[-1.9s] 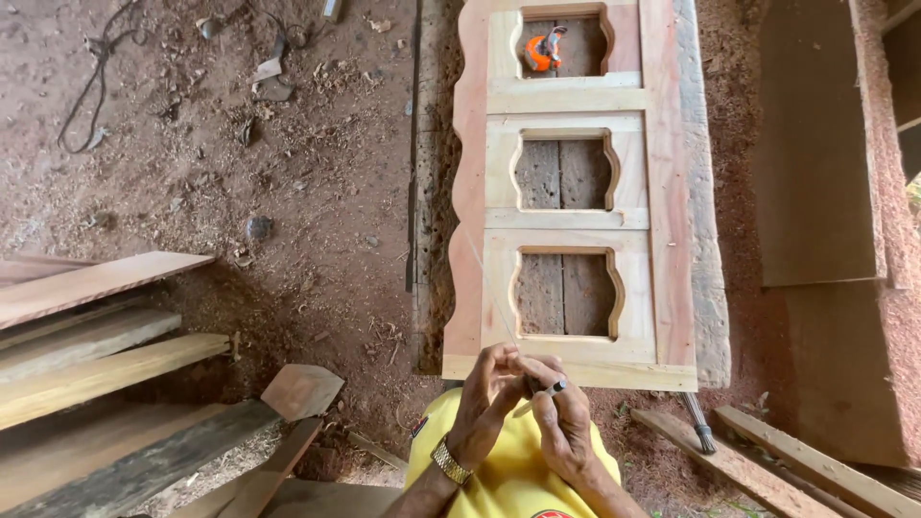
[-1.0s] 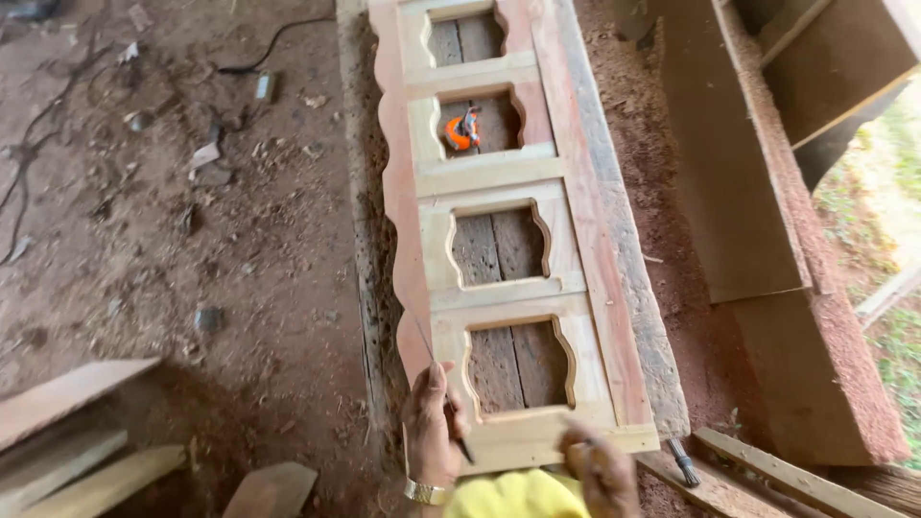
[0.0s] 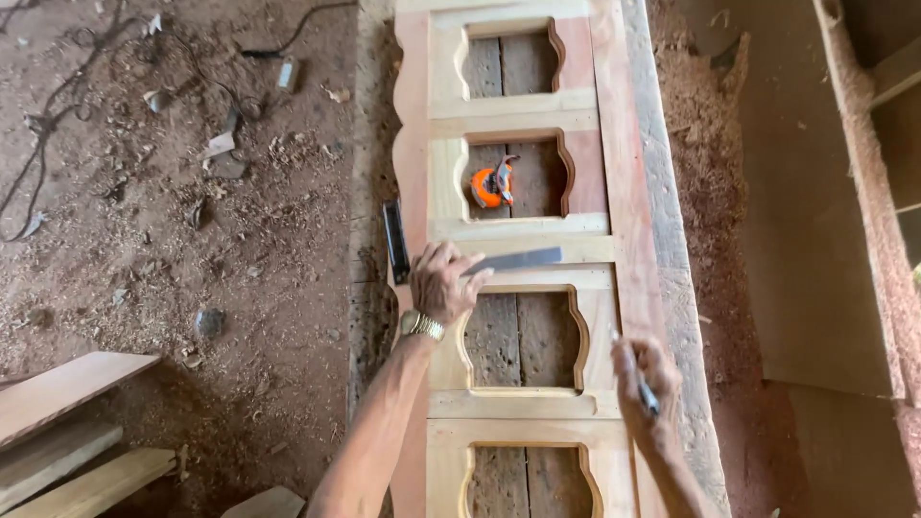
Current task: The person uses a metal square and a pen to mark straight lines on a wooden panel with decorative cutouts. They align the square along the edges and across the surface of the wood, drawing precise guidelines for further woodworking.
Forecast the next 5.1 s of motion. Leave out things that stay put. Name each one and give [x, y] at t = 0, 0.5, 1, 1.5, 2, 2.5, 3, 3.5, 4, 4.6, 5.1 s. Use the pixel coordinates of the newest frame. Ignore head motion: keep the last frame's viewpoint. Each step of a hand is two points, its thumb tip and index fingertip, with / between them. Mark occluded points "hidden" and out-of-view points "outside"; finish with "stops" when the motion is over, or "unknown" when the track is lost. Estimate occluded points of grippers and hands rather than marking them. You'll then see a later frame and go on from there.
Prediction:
metal try square with black handle: [472, 266] [521, 223] [536, 224] [537, 222] [539, 223] [539, 223] [539, 223] [555, 194] [608, 247] [575, 232] [578, 227]
clear ballpoint pen with black end: [636, 377] [635, 303] [624, 281] [625, 270] [617, 263] [617, 260] [616, 259] [650, 317] [630, 277] [600, 276] [594, 282]
left hand: [490, 268]/[480, 257] [532, 228]/[530, 218] [544, 227]/[543, 218] [543, 227]/[543, 217] [543, 226]/[544, 218] [543, 225]/[545, 216] [544, 223]/[545, 216] [563, 206]/[553, 199] [579, 301]/[575, 268] [551, 278]/[550, 256] [557, 275]/[547, 258]
right hand: [619, 349]/[618, 355] [616, 276]/[617, 271] [608, 259]/[614, 257] [607, 245]/[618, 252] [599, 241]/[610, 246] [598, 239]/[610, 247] [599, 238]/[610, 245] [616, 285]/[602, 282] [602, 264]/[592, 273] [587, 277]/[596, 265] [592, 282]/[590, 271]

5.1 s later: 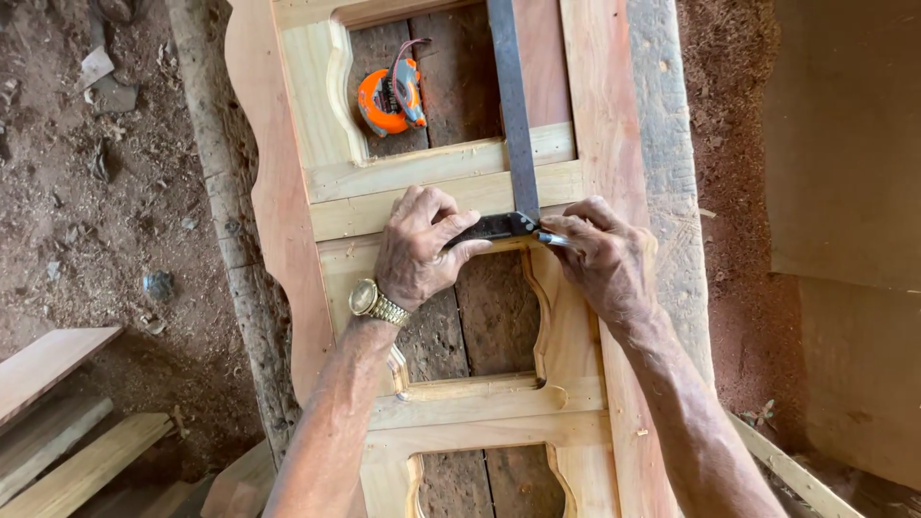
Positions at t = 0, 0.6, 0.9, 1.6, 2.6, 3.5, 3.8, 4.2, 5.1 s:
clear ballpoint pen with black end: [551, 239] [552, 246] [553, 249] [566, 260] [572, 213] [600, 230] [584, 239] [587, 239] [621, 230]
right hand: [549, 239]/[545, 224] [553, 245]/[546, 227] [556, 246]/[544, 227] [561, 241]/[562, 239] [547, 196]/[547, 200] [572, 202]/[567, 204] [564, 216]/[557, 211] [565, 216]/[559, 214] [594, 209]/[586, 210]

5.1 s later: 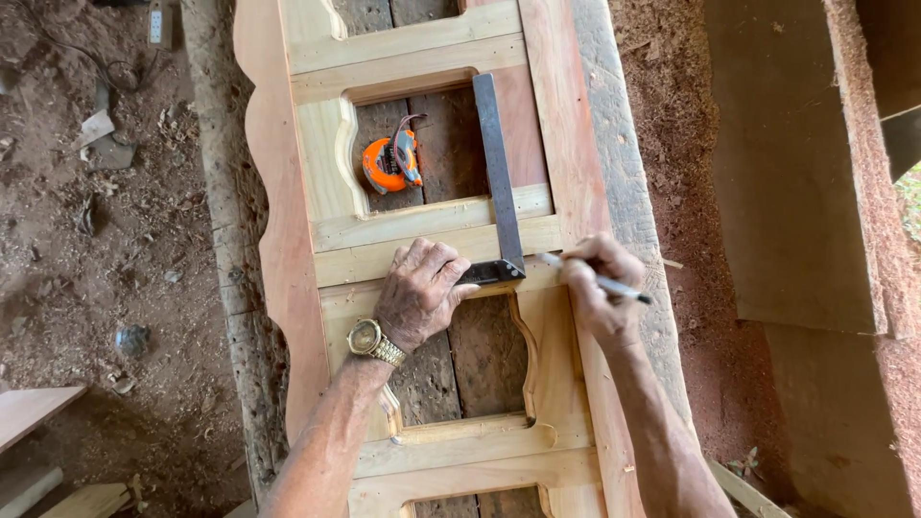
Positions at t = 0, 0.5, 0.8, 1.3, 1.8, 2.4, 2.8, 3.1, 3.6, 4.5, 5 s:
clear ballpoint pen with black end: [596, 279] [586, 255] [522, 281] [525, 295] [534, 305] [518, 281] [516, 274] [525, 278] [507, 290] [562, 313] [603, 243]
left hand: [481, 284]/[467, 263] [484, 281]/[468, 259] [483, 285]/[466, 263] [579, 146]/[475, 109] [595, 152]/[485, 70] [516, 151]/[492, 151] [508, 167]/[479, 161] stops
right hand: [571, 262]/[564, 262] [550, 248]/[554, 237] [497, 283]/[494, 269] [501, 281]/[501, 278] [519, 285]/[504, 273] [504, 267]/[491, 273] [493, 263]/[488, 269] [494, 275]/[497, 270] [494, 283]/[490, 278] [532, 297]/[538, 283] [574, 226]/[565, 210]

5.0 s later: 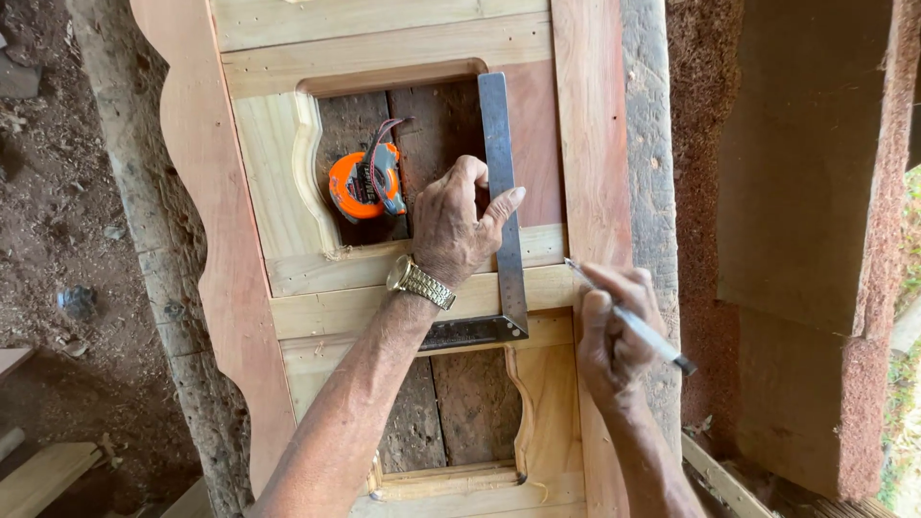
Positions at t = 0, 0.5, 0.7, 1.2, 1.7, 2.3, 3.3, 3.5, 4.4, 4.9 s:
metal try square with black handle: [508, 248] [510, 248] [510, 249] [509, 247] [510, 247] [515, 238] [516, 236] [511, 242] [475, 380] outside
clear ballpoint pen with black end: [630, 318] [599, 274] [588, 271] [569, 276] [569, 269] [575, 255] [615, 254] [671, 236] [667, 219] outside
left hand: [520, 190]/[482, 187] [521, 190]/[483, 187] [520, 189]/[483, 187] [519, 188]/[483, 186] [522, 187]/[484, 186] [531, 185]/[492, 184] [527, 183]/[493, 184] [528, 184]/[488, 184] [482, 349]/[446, 337] outside
right hand: [598, 292]/[586, 265] [553, 261]/[554, 257] [543, 261]/[546, 258] [530, 263]/[532, 262] [531, 260]/[532, 264] [537, 252]/[544, 252] [574, 244]/[569, 251] [650, 230]/[622, 239] [641, 205]/[624, 224] outside

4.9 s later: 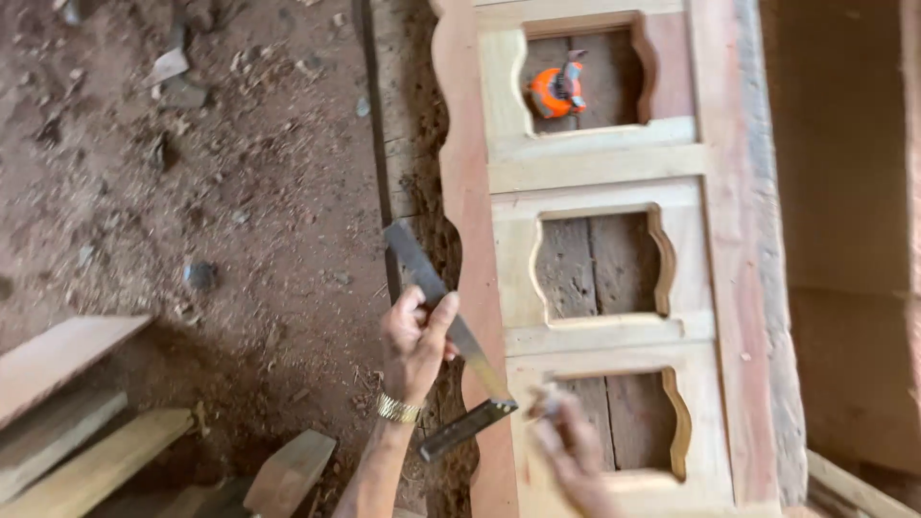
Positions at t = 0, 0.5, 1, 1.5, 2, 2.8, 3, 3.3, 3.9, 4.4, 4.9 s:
metal try square with black handle: [463, 342] [440, 429] [501, 473] [432, 238] [452, 90] [453, 93] [453, 94] [452, 96] [453, 92] stops
clear ballpoint pen with black end: [547, 403] [481, 491] outside [696, 372] [574, 158] [575, 135] [568, 142] stops
left hand: [458, 299]/[452, 304] [421, 368]/[427, 383] [484, 430]/[495, 435] [444, 225]/[435, 238] [487, 95]/[444, 86] [498, 84]/[444, 77] stops
right hand: [543, 417]/[539, 397] outside outside [673, 362]/[630, 355] [543, 152]/[541, 154] [541, 138]/[543, 142] [538, 143]/[540, 146] [534, 142]/[539, 145] stops

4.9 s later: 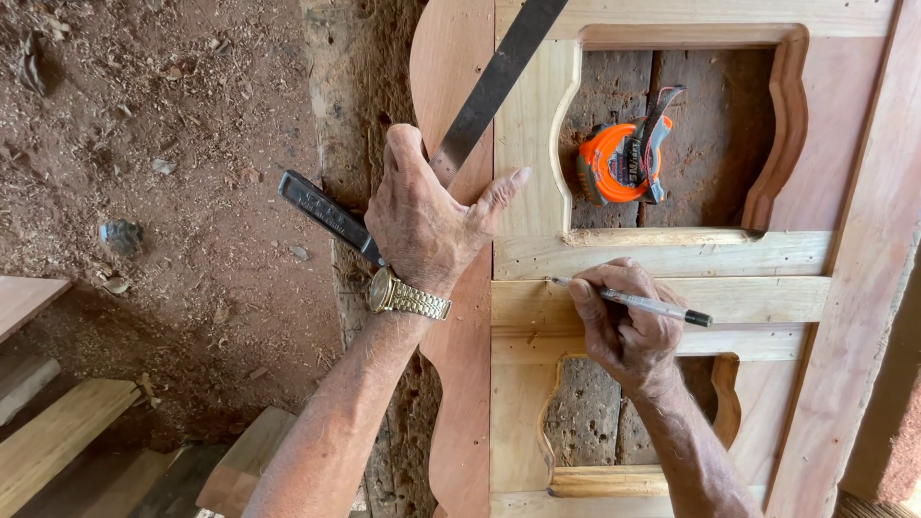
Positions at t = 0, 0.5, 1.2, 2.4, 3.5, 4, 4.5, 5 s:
metal try square with black handle: [445, 165] [444, 171] [442, 186] [453, 188] [368, 268] stops
clear ballpoint pen with black end: [630, 299] [651, 374] hidden [780, 503] [621, 411] stops
left hand: [524, 170]/[434, 145] [529, 175]/[433, 150] [536, 174]/[439, 162] [528, 189]/[445, 162] [518, 182]/[431, 138] stops
right hand: [577, 279]/[587, 283] [597, 348]/[605, 346] [669, 422]/[737, 422] [707, 447]/[753, 436] [578, 362]/[603, 393] stops

